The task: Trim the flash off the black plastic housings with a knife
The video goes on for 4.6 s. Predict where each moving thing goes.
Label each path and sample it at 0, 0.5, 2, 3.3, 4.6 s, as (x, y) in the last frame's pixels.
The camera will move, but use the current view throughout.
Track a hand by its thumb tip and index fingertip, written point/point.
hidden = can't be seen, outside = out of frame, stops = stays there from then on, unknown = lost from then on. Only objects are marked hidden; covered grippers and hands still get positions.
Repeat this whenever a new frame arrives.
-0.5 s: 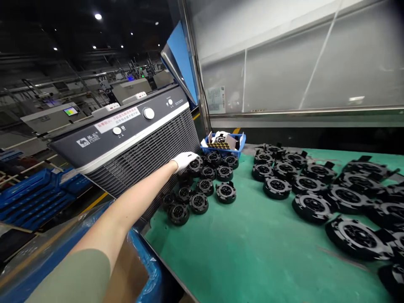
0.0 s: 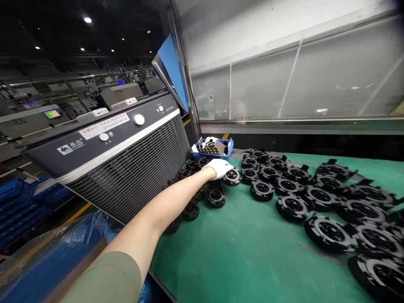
black round plastic housing: (232, 176) (227, 186) stops
black round plastic housing: hidden hidden (247, 295) (248, 298) (253, 302)
left hand: (234, 177)/(231, 170) (229, 178)/(227, 173) outside/(246, 274) outside/(248, 278) outside/(258, 268)

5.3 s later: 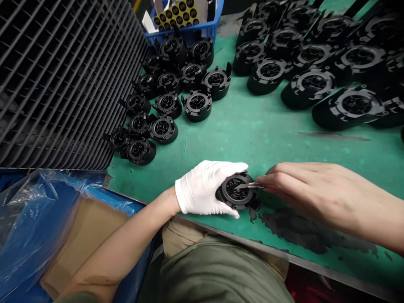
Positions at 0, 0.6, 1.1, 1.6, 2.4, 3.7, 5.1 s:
slim metal trimming knife: (252, 185) (254, 189) (253, 188) (267, 182) (259, 200) (258, 197) (256, 200)
left hand: (240, 223)/(246, 167) (240, 221)/(245, 168) (242, 222)/(247, 167) (250, 219)/(240, 164) (246, 224)/(236, 183) (245, 224)/(234, 180) (253, 226)/(238, 191)
right hand: (276, 186)/(263, 190) (278, 188)/(275, 202) (282, 191)/(273, 201) (293, 188)/(279, 187) (271, 210)/(260, 199) (270, 204)/(260, 199) (289, 222)/(266, 215)

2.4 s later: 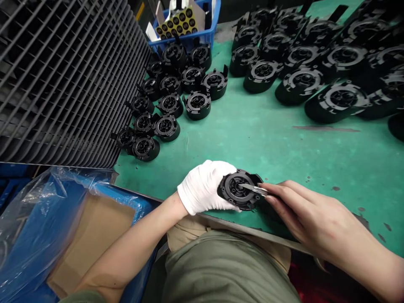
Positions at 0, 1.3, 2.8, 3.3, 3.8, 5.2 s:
black round plastic housing: (241, 189) (238, 190) (239, 189) (240, 188) (239, 189) (248, 185)
slim metal trimming knife: (258, 190) (257, 188) (256, 191) (276, 183) (264, 177) (275, 172)
left hand: (247, 214)/(237, 177) (246, 215)/(234, 174) (254, 215)/(239, 184) (260, 223)/(236, 183) (260, 217)/(234, 171) (245, 203)/(257, 160)
right hand: (270, 198)/(259, 189) (268, 193)/(259, 190) (286, 208)/(265, 204) (286, 197)/(278, 185) (261, 183)/(257, 180) (288, 175)/(273, 170)

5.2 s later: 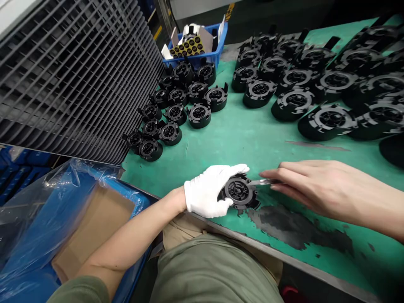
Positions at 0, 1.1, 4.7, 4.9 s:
black round plastic housing: (239, 192) (241, 193) (236, 180) (236, 180)
slim metal trimming knife: (264, 182) (260, 183) (246, 176) (245, 174)
left hand: (235, 209)/(249, 169) (249, 227)/(248, 172) (252, 205)/(236, 176) (252, 204)/(235, 175)
right hand: (273, 185)/(265, 180) (276, 174)/(257, 180) (271, 193)/(247, 177) (279, 194)/(248, 177)

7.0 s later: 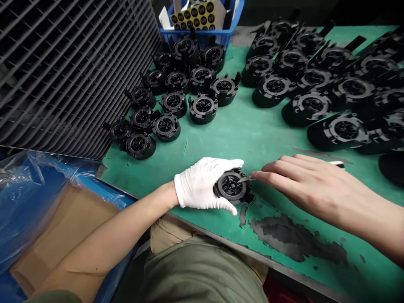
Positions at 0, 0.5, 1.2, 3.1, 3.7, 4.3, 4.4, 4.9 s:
slim metal trimming knife: (251, 178) (252, 179) (253, 181) (248, 195) (248, 189) (247, 186) (247, 186) (245, 182)
left hand: (238, 216)/(241, 165) (239, 215)/(241, 165) (238, 215)/(243, 165) (228, 231)/(237, 159) (237, 225)/(240, 169) (242, 228)/(233, 182) (241, 227)/(237, 178) (231, 225)/(237, 166)
right hand: (279, 178)/(250, 177) (286, 181)/(253, 178) (287, 181)/(254, 180) (273, 211)/(249, 198) (279, 197)/(251, 193) (276, 189)/(251, 191) (275, 188)/(251, 191) (269, 180)/(247, 183)

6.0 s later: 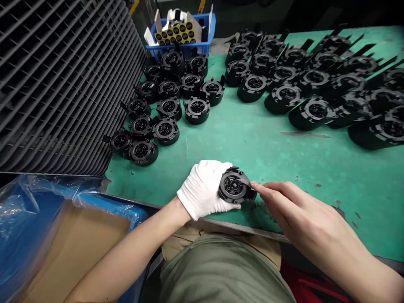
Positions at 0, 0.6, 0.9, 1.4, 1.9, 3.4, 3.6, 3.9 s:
black round plastic housing: (234, 186) (232, 184) (226, 170) (216, 158) (232, 160) (249, 182) stops
slim metal trimming knife: (250, 184) (248, 184) (275, 172) (273, 170) (274, 180) (277, 199) (274, 199) (271, 198)
left hand: (248, 209)/(231, 177) (242, 207)/(231, 179) (229, 185)/(222, 161) (219, 171)/(209, 142) (237, 174)/(236, 150) (248, 212)/(259, 175) stops
right hand: (279, 204)/(251, 183) (271, 196)/(246, 184) (285, 186)/(267, 171) (280, 180)/(274, 174) (280, 182)/(284, 185) (287, 214)/(276, 198) unknown

